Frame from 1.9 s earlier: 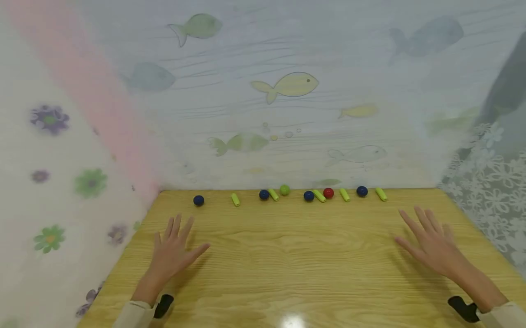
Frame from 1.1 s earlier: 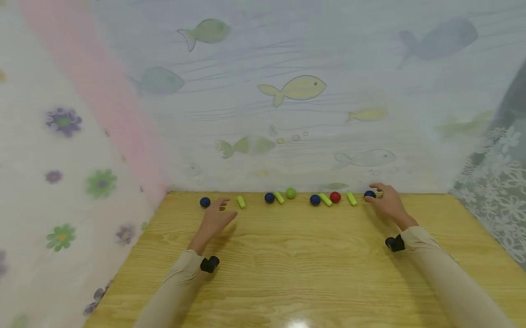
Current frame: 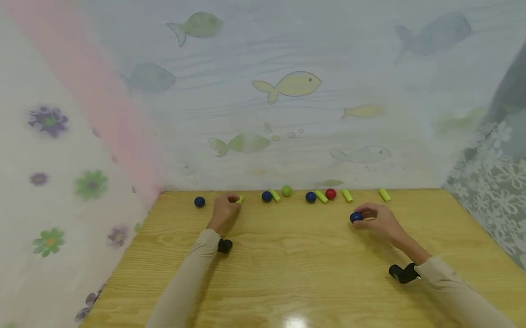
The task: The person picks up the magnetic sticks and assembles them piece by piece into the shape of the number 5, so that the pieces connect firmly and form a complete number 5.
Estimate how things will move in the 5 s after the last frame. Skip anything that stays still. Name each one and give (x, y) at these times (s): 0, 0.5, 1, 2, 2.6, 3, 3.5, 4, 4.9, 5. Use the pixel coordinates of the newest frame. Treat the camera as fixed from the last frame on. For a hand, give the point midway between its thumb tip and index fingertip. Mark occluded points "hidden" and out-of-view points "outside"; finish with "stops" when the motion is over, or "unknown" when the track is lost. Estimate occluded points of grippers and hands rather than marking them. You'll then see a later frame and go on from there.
dark blue magnetic ball: (356, 218) (335, 238) (329, 239) (323, 239) stops
yellow-green magnetic stick: (239, 200) (243, 204) (266, 224) (310, 239) stops
left hand: (238, 202) (241, 204) (264, 223) (305, 238) (289, 234) (256, 226) (214, 214) (193, 205) (206, 203) (209, 204)
right hand: (351, 217) (331, 236) (325, 238) (319, 238) stops

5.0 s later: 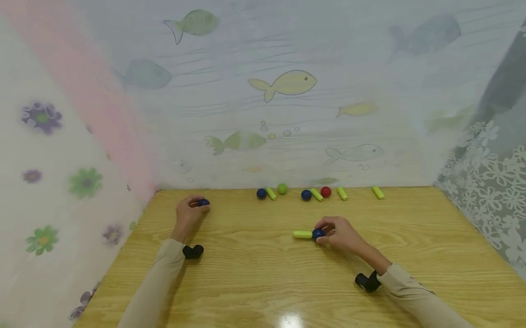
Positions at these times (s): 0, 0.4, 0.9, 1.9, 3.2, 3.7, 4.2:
dark blue magnetic ball: (203, 204) (218, 209) (239, 220) (270, 233) (287, 235) stops
left hand: (205, 202) (219, 207) (239, 219) (270, 231) (288, 234) (281, 226) (269, 208)

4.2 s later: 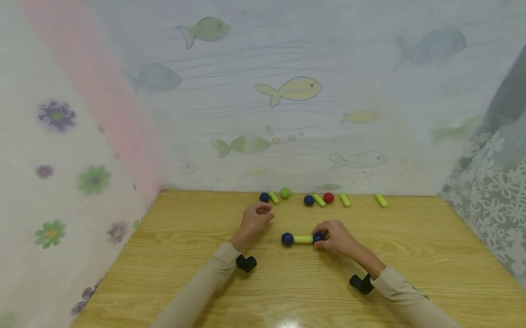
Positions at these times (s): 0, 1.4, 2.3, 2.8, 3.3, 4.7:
yellow-green magnetic stick: (274, 198) (277, 202) (275, 212) (271, 230) (276, 250) (285, 250)
left hand: (271, 212) (276, 198) (273, 208) (270, 226) (275, 245) (283, 244)

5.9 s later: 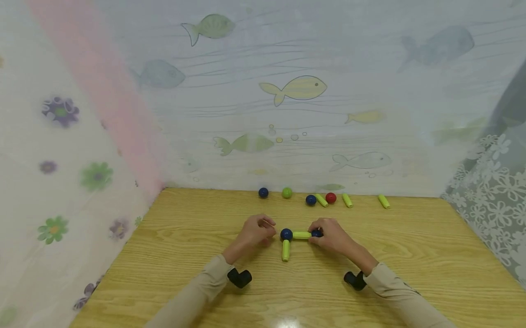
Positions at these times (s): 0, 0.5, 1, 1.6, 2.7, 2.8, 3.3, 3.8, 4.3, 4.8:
dark blue magnetic ball: (263, 192) (263, 192) (263, 192) (263, 193) (263, 202) (263, 205) (263, 222) (263, 236) (269, 255) (281, 264)
left hand: (273, 229) (260, 207) (260, 196) (264, 194) (266, 204) (266, 205) (265, 221) (265, 235) (271, 253) (281, 262)
right hand: (306, 236) (302, 236) (301, 235) (301, 234) (296, 231) stops

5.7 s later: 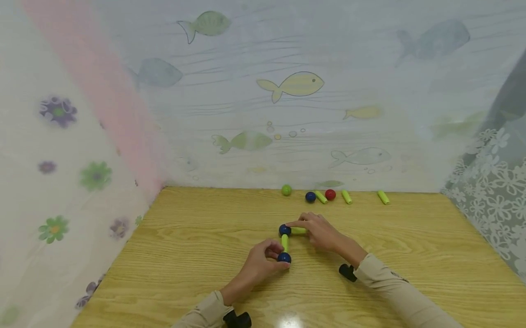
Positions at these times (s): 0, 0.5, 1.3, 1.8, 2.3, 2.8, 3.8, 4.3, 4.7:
left hand: (285, 257) (286, 256) (286, 253) (275, 230) (274, 219) (281, 220) (305, 200) (318, 198) (318, 199)
right hand: (295, 228) (295, 228) (303, 229) (304, 231) stops

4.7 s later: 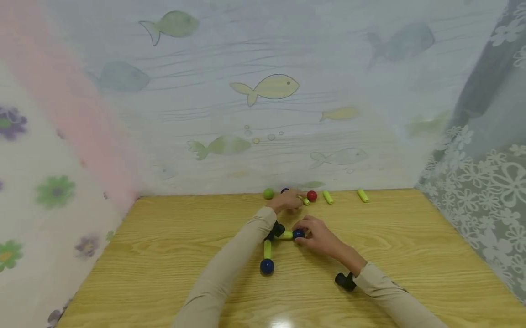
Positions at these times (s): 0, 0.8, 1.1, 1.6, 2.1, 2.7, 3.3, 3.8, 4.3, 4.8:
yellow-green magnetic stick: (305, 200) (289, 213) (282, 214) (276, 217) (273, 226) (284, 246) (285, 266) (285, 271) stops
dark blue magnetic ball: (285, 192) (286, 199) (288, 203) stops
left hand: (300, 201) (284, 214) (276, 214) (274, 218) (271, 226) (281, 248) (283, 268) (283, 270) (276, 272) (282, 270)

